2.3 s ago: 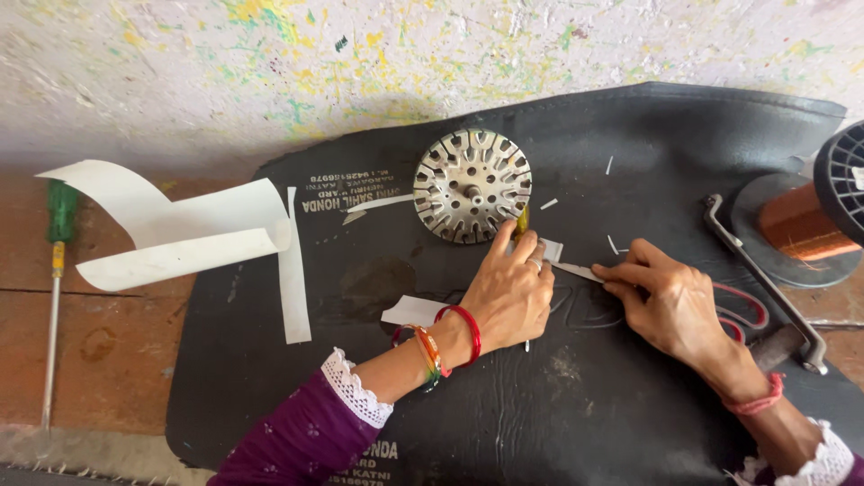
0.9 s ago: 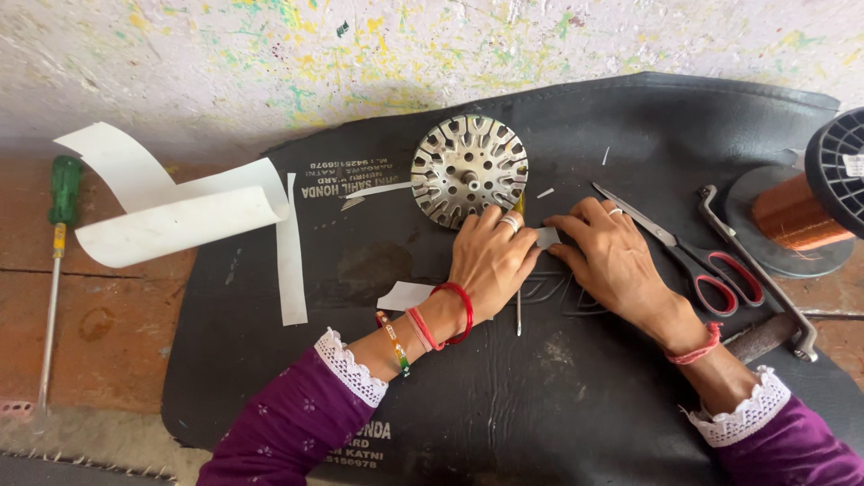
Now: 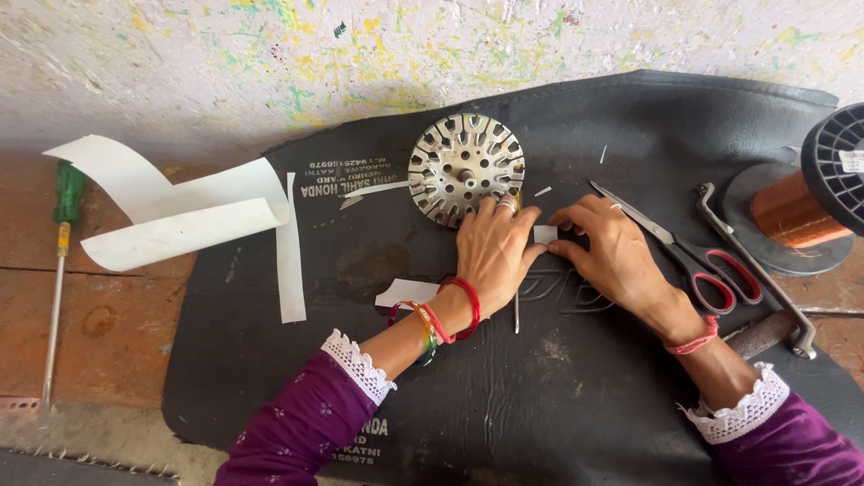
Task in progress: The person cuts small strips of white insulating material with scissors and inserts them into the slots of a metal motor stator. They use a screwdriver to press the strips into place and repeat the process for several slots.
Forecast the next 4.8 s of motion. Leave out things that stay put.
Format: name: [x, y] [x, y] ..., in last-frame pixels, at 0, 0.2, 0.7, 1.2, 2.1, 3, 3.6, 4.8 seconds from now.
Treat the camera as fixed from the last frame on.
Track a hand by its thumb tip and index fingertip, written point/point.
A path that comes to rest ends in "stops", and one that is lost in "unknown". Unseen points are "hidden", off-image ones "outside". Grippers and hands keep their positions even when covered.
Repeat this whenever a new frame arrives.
scissors with red and black handles: [686, 252] [686, 252] [686, 252] [686, 252] [686, 252] [677, 241] [650, 254] [658, 262]
left hand: [541, 246]/[534, 211] [542, 246]/[538, 224] [539, 247]/[535, 233] [528, 241]/[529, 242] [531, 245]/[522, 254] [543, 244]/[548, 228] [539, 246]/[533, 242] [541, 254]/[542, 245]
right hand: [553, 247]/[553, 221] [551, 247]/[552, 222] [553, 248]/[548, 226] [558, 243]/[544, 229] [563, 248]/[546, 224] [621, 237]/[645, 207] [604, 240]/[598, 214] [564, 248]/[564, 210]

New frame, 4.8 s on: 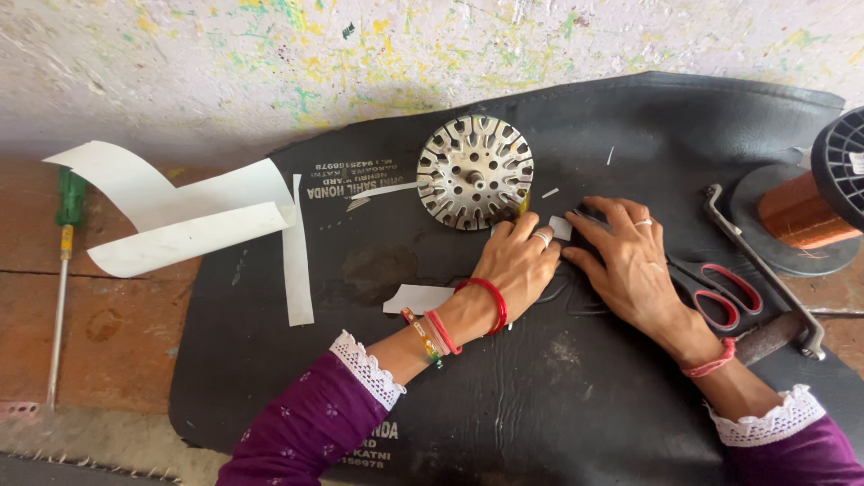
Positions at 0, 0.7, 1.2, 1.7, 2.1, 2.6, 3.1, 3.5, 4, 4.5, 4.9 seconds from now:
scissors with red and black handles: [664, 266] [664, 266] [664, 266] [664, 266] [664, 266] [664, 266] [655, 264] [662, 262] [674, 298] [670, 295] [674, 302]
small white insulation piece: [559, 228] [561, 228] [561, 231] [562, 233] [562, 235] [558, 240] [549, 245] [554, 246] [556, 248] stops
left hand: [547, 260]/[548, 251] [543, 257]/[551, 236] [540, 247]/[559, 217] [537, 247]/[549, 235] [551, 253]/[557, 239] [533, 246]/[547, 234] [526, 261]/[539, 247] [536, 256]/[550, 247] [538, 261]/[545, 253] [543, 269]/[547, 264] [546, 271]/[549, 264]
right hand: [570, 253]/[570, 216] [569, 244]/[578, 216] [567, 248]/[565, 227] [566, 249]/[565, 233] [577, 245]/[569, 233] [579, 260]/[575, 237] [603, 243]/[617, 221] [617, 236]/[619, 224] [608, 277]/[606, 260] stops

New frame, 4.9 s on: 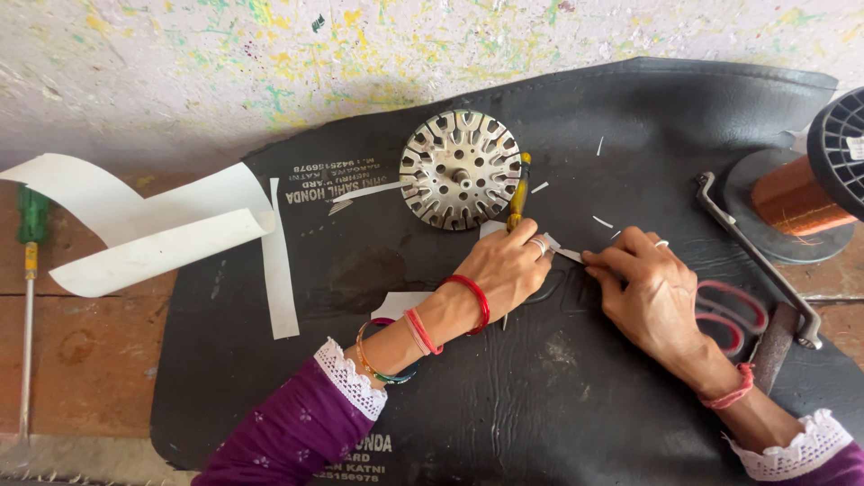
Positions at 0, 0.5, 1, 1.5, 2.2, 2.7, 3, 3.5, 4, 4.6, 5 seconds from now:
scissors with red and black handles: [664, 293] [657, 297] [664, 298] [659, 299] [662, 301] [666, 296] [663, 295] [660, 295] [657, 293] [654, 271] [672, 270]
left hand: [533, 267]/[535, 259] [532, 277]/[527, 270] [534, 273]/[537, 261] [526, 273]/[557, 220] [514, 271]/[548, 221] [527, 267]/[535, 253] [527, 273]/[537, 250] [531, 280]/[533, 268] [531, 285]/[530, 268] [524, 266]/[528, 254] [518, 248]/[533, 196]
right hand: [592, 268]/[590, 256] [587, 264]/[592, 265] [596, 261]/[594, 251] [589, 270]/[589, 262] [587, 276]/[585, 269] [592, 272]/[590, 262] [593, 270]/[590, 260] [589, 268]/[591, 262] [585, 268]/[587, 261] [589, 238]/[592, 229] [539, 260]/[538, 221]

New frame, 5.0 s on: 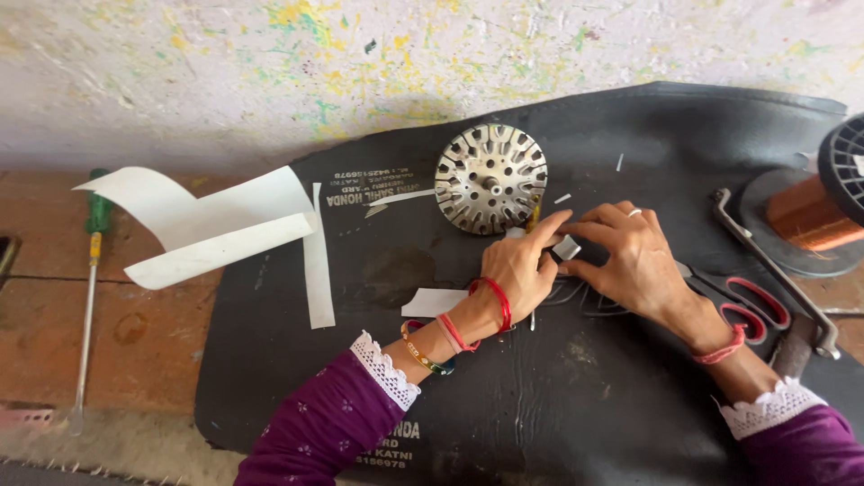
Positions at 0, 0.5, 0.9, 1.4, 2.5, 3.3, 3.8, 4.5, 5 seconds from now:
small white insulation piece: [566, 247] [571, 251] [569, 244] [563, 251] [558, 228] [556, 218] [558, 216] [555, 220] [557, 226]
left hand: [550, 255]/[568, 207] [551, 250]/[568, 209] [560, 241]/[558, 213] [552, 242]/[555, 237] [553, 245]/[555, 218] [550, 227]/[550, 207] [551, 229]/[550, 211] [549, 231]/[548, 220] [552, 235]/[551, 226]
right hand: [570, 268]/[571, 230] [575, 265]/[569, 242] [582, 235]/[570, 223] [589, 238]/[582, 225] [570, 233]/[564, 216] [568, 223]/[564, 208] [570, 228]/[563, 209] [568, 231]/[563, 213] [571, 229]/[562, 226]

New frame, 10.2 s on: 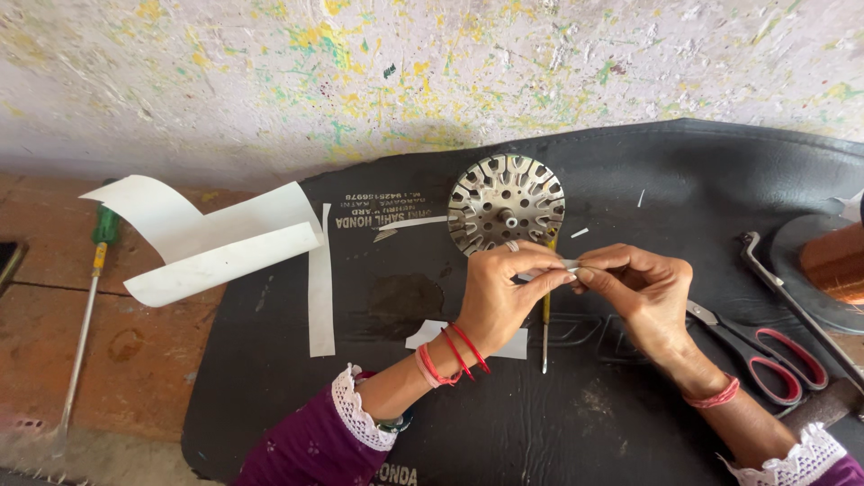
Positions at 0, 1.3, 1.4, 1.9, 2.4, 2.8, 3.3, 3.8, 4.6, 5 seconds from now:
scissors with red and black handles: [724, 328] [724, 328] [724, 328] [724, 328] [724, 328] [724, 328] [724, 328] [724, 328] [709, 328] [699, 330]
small white insulation piece: [570, 266] [577, 258] [576, 244] [556, 203] [558, 203] [571, 206] [553, 215] [587, 236] [574, 212] [571, 210]
round slotted metal motor stator: [505, 209] [510, 221] [510, 225] [510, 228] [509, 232] [500, 220] stops
left hand: [567, 277]/[566, 265] [521, 154]/[542, 177] [526, 164]/[550, 182] [537, 189]/[550, 195] [537, 195]/[547, 198] [505, 166]/[524, 173] [542, 192]/[547, 171] [591, 236]/[587, 237] [574, 212]/[573, 207] [575, 211]/[567, 208]
right hand: [586, 273]/[582, 266] [590, 261]/[588, 258] [590, 249]/[589, 248] [569, 207]/[569, 208] [564, 209]/[568, 210] [567, 219]/[576, 221] [553, 236]/[559, 222] [693, 294]/[694, 282] [740, 397]/[762, 338] [731, 381]/[744, 339]

